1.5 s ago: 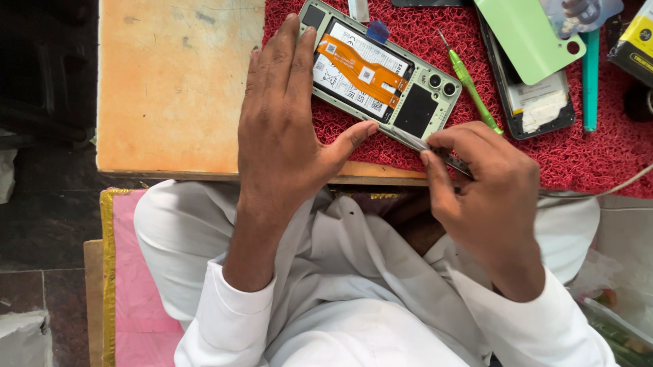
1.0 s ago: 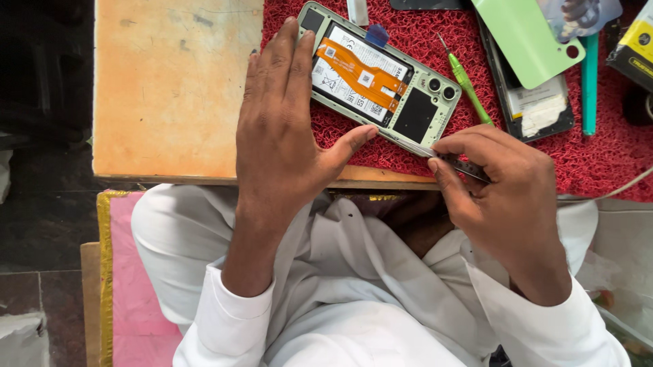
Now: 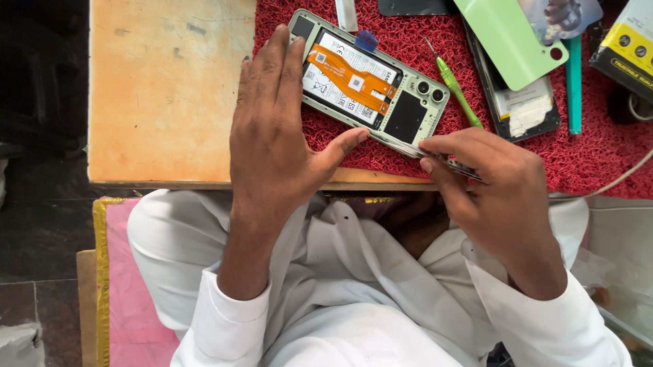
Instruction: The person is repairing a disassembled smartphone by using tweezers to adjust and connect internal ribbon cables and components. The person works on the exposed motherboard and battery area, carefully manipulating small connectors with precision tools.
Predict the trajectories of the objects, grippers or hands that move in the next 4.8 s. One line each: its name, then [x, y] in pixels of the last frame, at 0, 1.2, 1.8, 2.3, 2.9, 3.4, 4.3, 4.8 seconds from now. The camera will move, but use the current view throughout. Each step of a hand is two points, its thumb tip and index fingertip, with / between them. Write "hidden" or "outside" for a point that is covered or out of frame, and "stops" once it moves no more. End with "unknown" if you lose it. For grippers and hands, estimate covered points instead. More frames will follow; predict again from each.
metal tweezers: [441, 159] [436, 156] [446, 157] [426, 154] [417, 148] [437, 155] [412, 147] [421, 148]
right hand: [428, 161]/[425, 143] [421, 155]/[423, 140] [422, 150]/[431, 124] [426, 158]/[425, 143] [417, 154]/[414, 142] [428, 161]/[431, 140] [420, 154]/[410, 143] [419, 153]/[417, 137]

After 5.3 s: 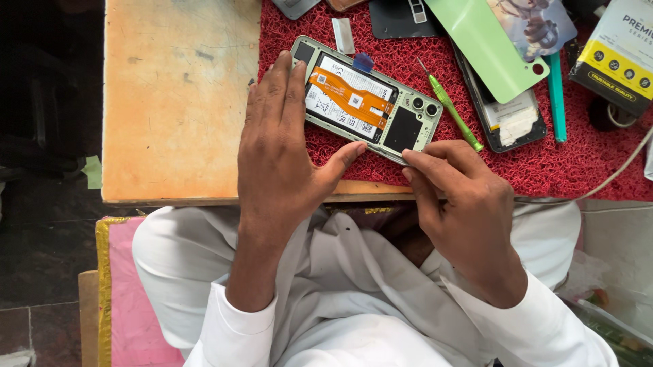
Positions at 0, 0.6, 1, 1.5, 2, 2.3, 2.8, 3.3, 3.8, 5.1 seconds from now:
opened green smartphone: [356, 102] [355, 101] [357, 101] [353, 143] [352, 148] [350, 149] [346, 152] [347, 152] [352, 148] [344, 151]
metal tweezers: [410, 165] [404, 165] [423, 185] [454, 179] [433, 165] [418, 164] [433, 148] [430, 151] [421, 167] [411, 264]
left hand: [365, 146]/[295, 61] [362, 148]/[296, 63] [344, 145]/[338, 21] [363, 194]/[300, 109] [352, 203]/[295, 127] [352, 203]/[294, 128] [349, 202]/[291, 129] [350, 203]/[292, 131] [353, 203]/[295, 131] [369, 276]/[356, 224]
right hand: [408, 169]/[407, 153] [407, 174]/[402, 160] [407, 182]/[411, 164] [435, 175]/[439, 157] [430, 169]/[428, 157] [416, 171]/[408, 158] [427, 157]/[430, 143] [431, 161]/[430, 146] [417, 174]/[418, 161] [397, 274]/[404, 253]

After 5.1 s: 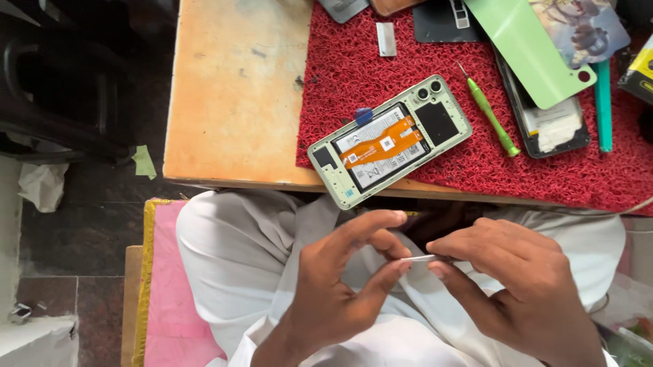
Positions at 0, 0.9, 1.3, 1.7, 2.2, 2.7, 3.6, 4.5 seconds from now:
metal tweezers: [447, 259] [483, 155] [476, 150] [477, 148] [468, 152] [458, 162] [463, 153] [473, 167]
left hand: [406, 266]/[398, 215] [381, 256]/[378, 236] [360, 229]/[344, 190] [370, 211]/[331, 135] [367, 203]/[329, 135] stops
right hand: [432, 268]/[441, 248] [496, 166]/[476, 147] [487, 156]/[472, 144] [487, 157]/[472, 143] [487, 161]/[462, 144] [474, 172]/[451, 153] [472, 164]/[459, 149] [467, 167]/[466, 156]

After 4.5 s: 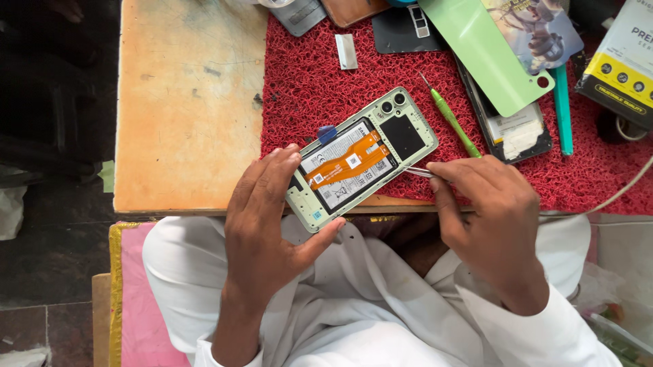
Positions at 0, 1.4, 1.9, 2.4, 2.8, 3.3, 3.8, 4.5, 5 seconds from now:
opened green smartphone: [355, 160] [351, 159] [349, 162] [354, 159] [355, 161] [354, 158] [354, 189] [391, 206] [350, 177]
metal tweezers: [441, 176] [444, 184] [427, 170] [427, 169] [436, 165] [439, 169] [425, 235] [490, 174] [459, 161]
left hand: [338, 219]/[293, 156] [337, 216]/[291, 155] [335, 219]/[289, 156] [336, 215]/[295, 155] [338, 214]/[293, 152] [337, 214]/[294, 152] [374, 245]/[313, 214] [310, 226]/[320, 175] [313, 194]/[299, 147]
right hand: [435, 176]/[433, 165] [423, 181]/[431, 169] [421, 172]/[423, 164] [420, 169]/[420, 164] [426, 168]/[429, 156] [427, 172]/[429, 159] [395, 234]/[391, 219] [450, 208]/[418, 182] [436, 162]/[428, 137]

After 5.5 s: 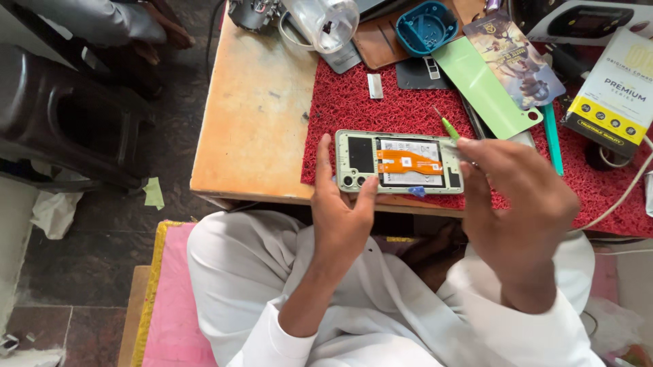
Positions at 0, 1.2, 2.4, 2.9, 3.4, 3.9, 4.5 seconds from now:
metal tweezers: [473, 163] [432, 147] [444, 145] [444, 142] [441, 144] [448, 144] [449, 138]
left hand: [372, 176]/[326, 131] [363, 151]/[353, 128] [358, 147]/[355, 133] [358, 149]/[354, 133] [352, 153]/[359, 135] stops
right hand: [469, 163]/[471, 146] [429, 151]/[417, 142] [430, 159]/[413, 137] [430, 157]/[416, 141] [426, 162]/[412, 141] [428, 159]/[409, 138] [425, 156]/[407, 136]

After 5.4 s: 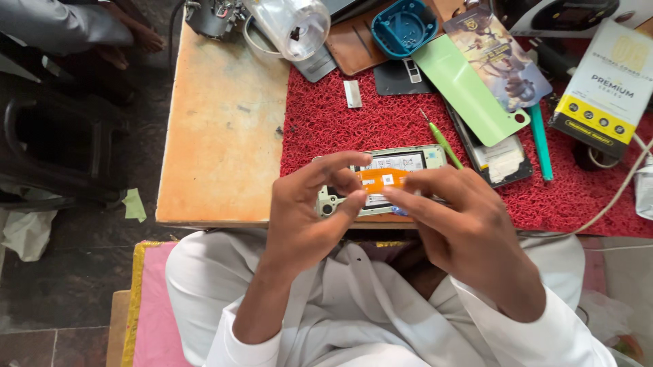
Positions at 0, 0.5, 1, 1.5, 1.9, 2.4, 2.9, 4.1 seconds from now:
metal tweezers: [418, 191] [466, 164] [448, 148] [486, 142] [486, 144] [483, 153] [483, 160] [487, 157]
left hand: [362, 198]/[363, 162] [322, 218]/[292, 167] [360, 225]/[327, 141] stops
right hand: [416, 212]/[388, 192] [466, 171]/[459, 155] [454, 155]/[444, 146] [451, 153]/[439, 144] [449, 160]/[433, 144] [449, 162]/[433, 147] [446, 160]/[434, 146] [448, 160]/[429, 145]

